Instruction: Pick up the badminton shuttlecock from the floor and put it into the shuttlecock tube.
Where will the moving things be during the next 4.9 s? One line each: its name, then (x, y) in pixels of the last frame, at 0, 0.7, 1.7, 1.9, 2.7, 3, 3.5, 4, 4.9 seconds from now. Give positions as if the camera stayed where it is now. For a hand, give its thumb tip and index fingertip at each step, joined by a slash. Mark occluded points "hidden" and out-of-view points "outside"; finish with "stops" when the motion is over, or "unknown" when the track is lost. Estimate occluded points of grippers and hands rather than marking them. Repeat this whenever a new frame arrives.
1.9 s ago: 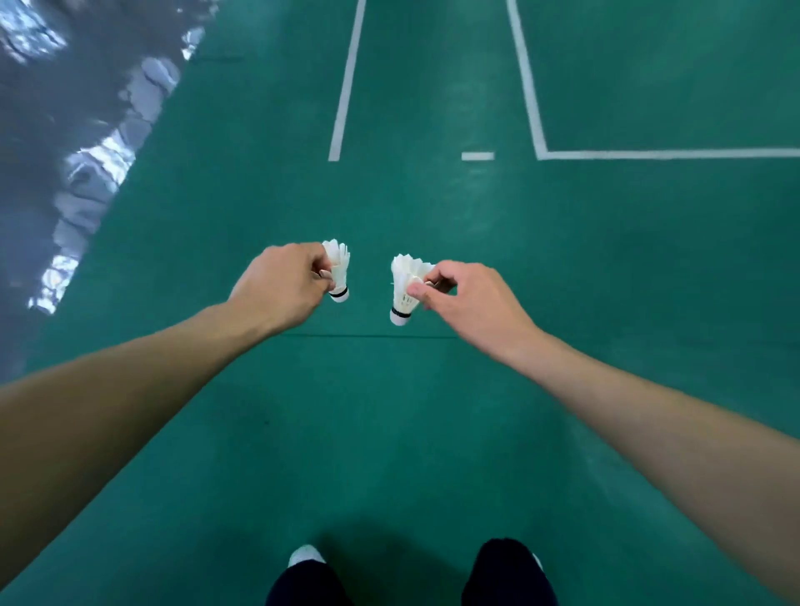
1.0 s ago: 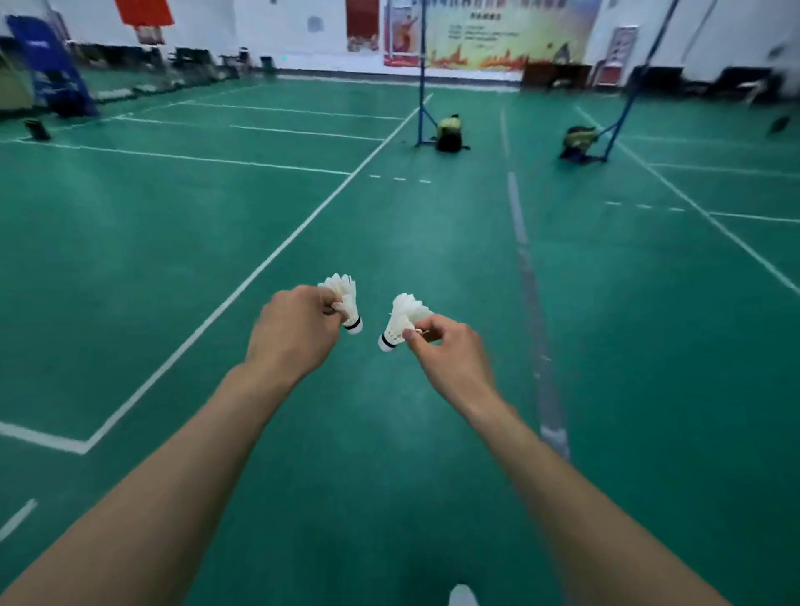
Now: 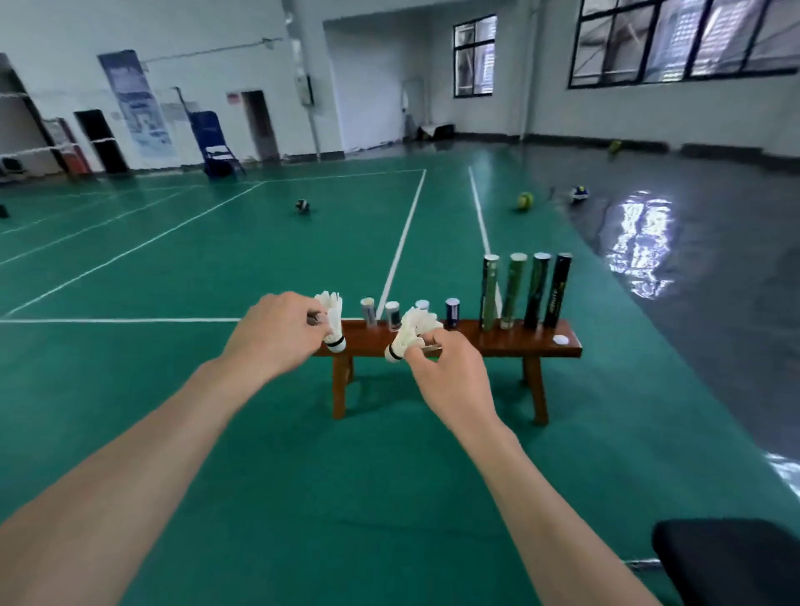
white feather shuttlecock: (331, 320) (501, 256) (549, 222) (557, 221) (559, 250) (560, 252) (558, 250) hidden hidden
white feather shuttlecock: (411, 334) (531, 291) (587, 228) (594, 224) (593, 230) (589, 227) (583, 225) (562, 235) hidden
left hand: (326, 331)/(326, 337) (497, 260)/(496, 264) (548, 224)/(548, 230) (557, 223)/(557, 229) (564, 253)/(563, 258) (564, 255)/(562, 260) (563, 255)/(561, 256) (548, 234)/(546, 232) (548, 232)/(547, 231)
right hand: (411, 343)/(412, 348) (531, 297)/(527, 301) (588, 233)/(583, 235) (594, 229)/(589, 229) (595, 233)/(593, 234) (591, 229)/(590, 232) (585, 227)/(582, 231) (564, 236)/(563, 240) (558, 263)/(560, 265)

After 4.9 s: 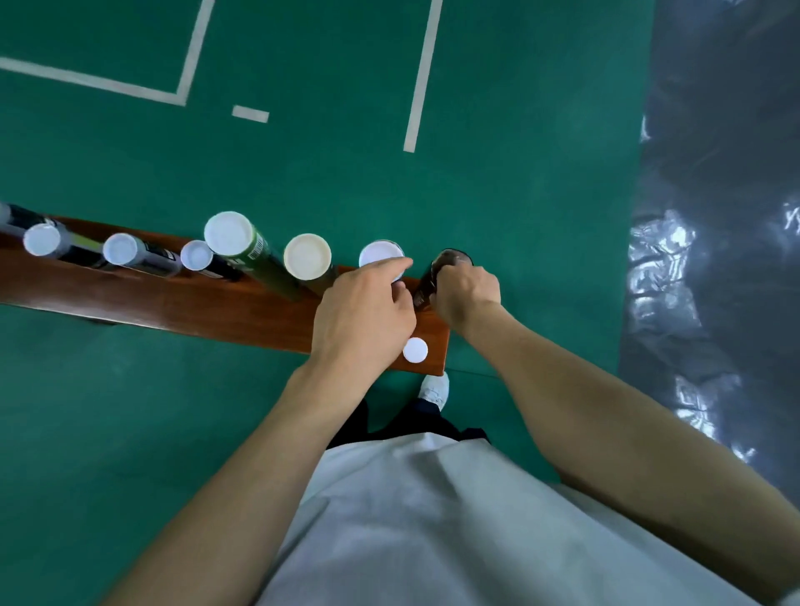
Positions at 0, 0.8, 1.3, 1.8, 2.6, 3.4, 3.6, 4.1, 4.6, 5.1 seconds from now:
left hand: (394, 284)/(407, 256) (401, 247)/(392, 199) outside unknown
right hand: (437, 289)/(444, 289) (435, 218)/(438, 197) outside unknown

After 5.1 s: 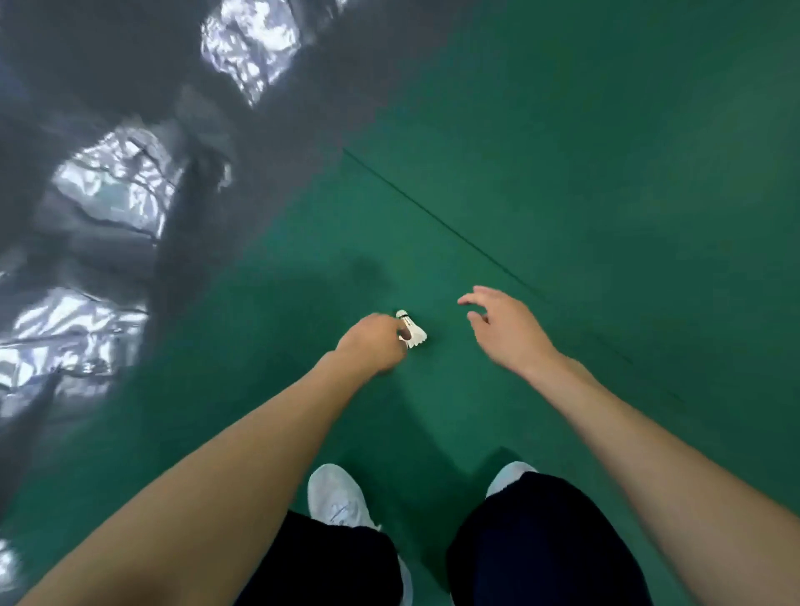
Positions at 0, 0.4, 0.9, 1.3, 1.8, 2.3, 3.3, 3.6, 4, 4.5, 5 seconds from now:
white feather shuttlecock: (411, 330) (412, 325) (413, 304) outside hidden hidden hidden hidden hidden hidden hidden
left hand: (396, 345)/(408, 338) (396, 368)/(408, 333) (390, 310)/(404, 308) outside unknown
right hand: (474, 313)/(457, 301) (472, 352)/(466, 339) (477, 338)/(469, 330) outside/(694, 28) unknown

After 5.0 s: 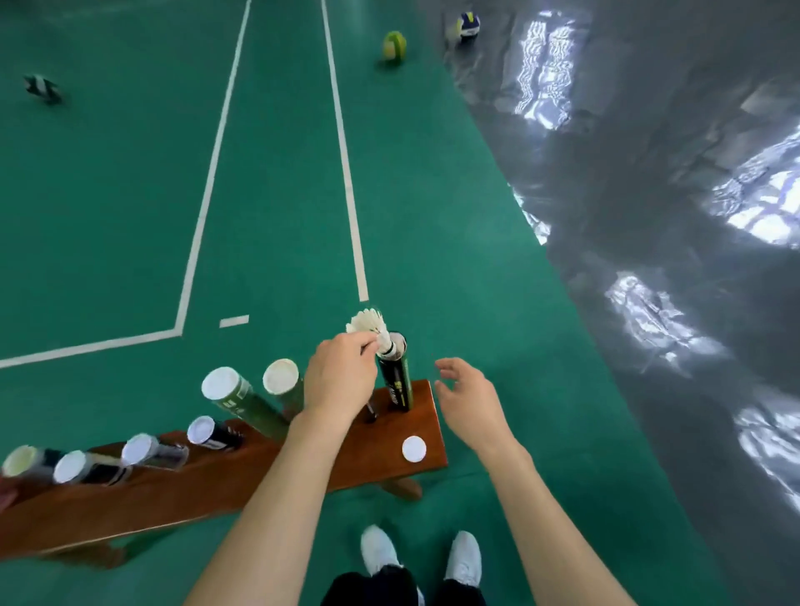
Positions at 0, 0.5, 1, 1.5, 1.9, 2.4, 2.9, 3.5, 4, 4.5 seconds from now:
white feather shuttlecock: (372, 332) (393, 350) (389, 352) (392, 348) (392, 348) (392, 348) (392, 348) hidden hidden hidden
white round tube lid: (414, 449) (414, 449) (414, 449) (414, 449) (414, 449) (414, 449) (416, 442) (394, 343) (397, 350) (404, 349)
left hand: (373, 341)/(378, 345) (407, 366)/(404, 368) (404, 375)/(400, 374) (381, 349)/(387, 334) (391, 447)/(397, 444) (430, 465)/(418, 434) (423, 441)/(411, 442) (380, 326)/(378, 324) (387, 331)/(375, 343) (389, 335)/(376, 339)
right hand: (445, 384)/(437, 364) (471, 386)/(448, 361) (464, 371)/(440, 360) (426, 361)/(426, 321) (382, 369)/(381, 324) (389, 368)/(388, 337) (388, 366)/(388, 335) (387, 370)/(391, 337) (389, 366)/(394, 334) (395, 365)/(398, 334)

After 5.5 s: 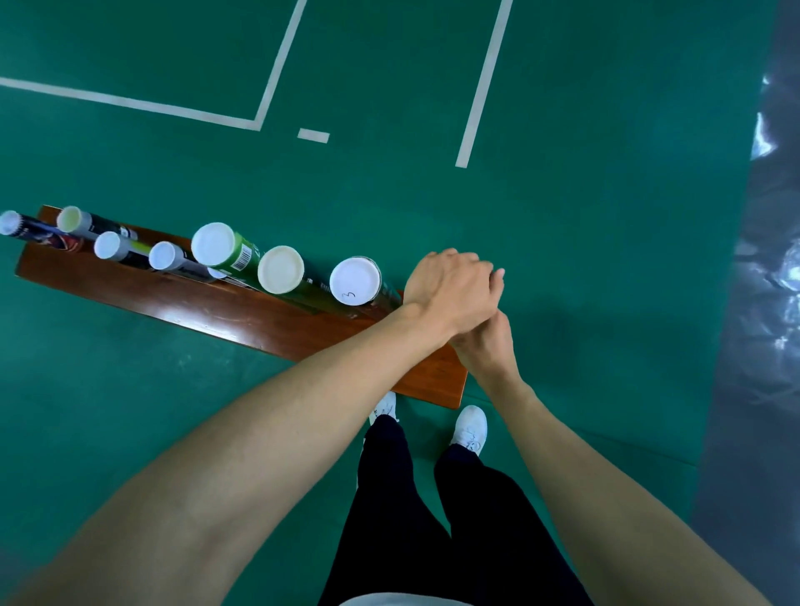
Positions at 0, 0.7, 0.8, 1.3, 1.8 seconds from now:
left hand: (495, 271)/(471, 290) (492, 280)/(481, 289) (492, 279)/(481, 287) (510, 284)/(486, 286) (514, 271)/(484, 281)
right hand: (449, 320)/(449, 319) (443, 319)/(451, 318) (443, 317)/(451, 320) (438, 314)/(451, 307) (441, 310)/(443, 300)

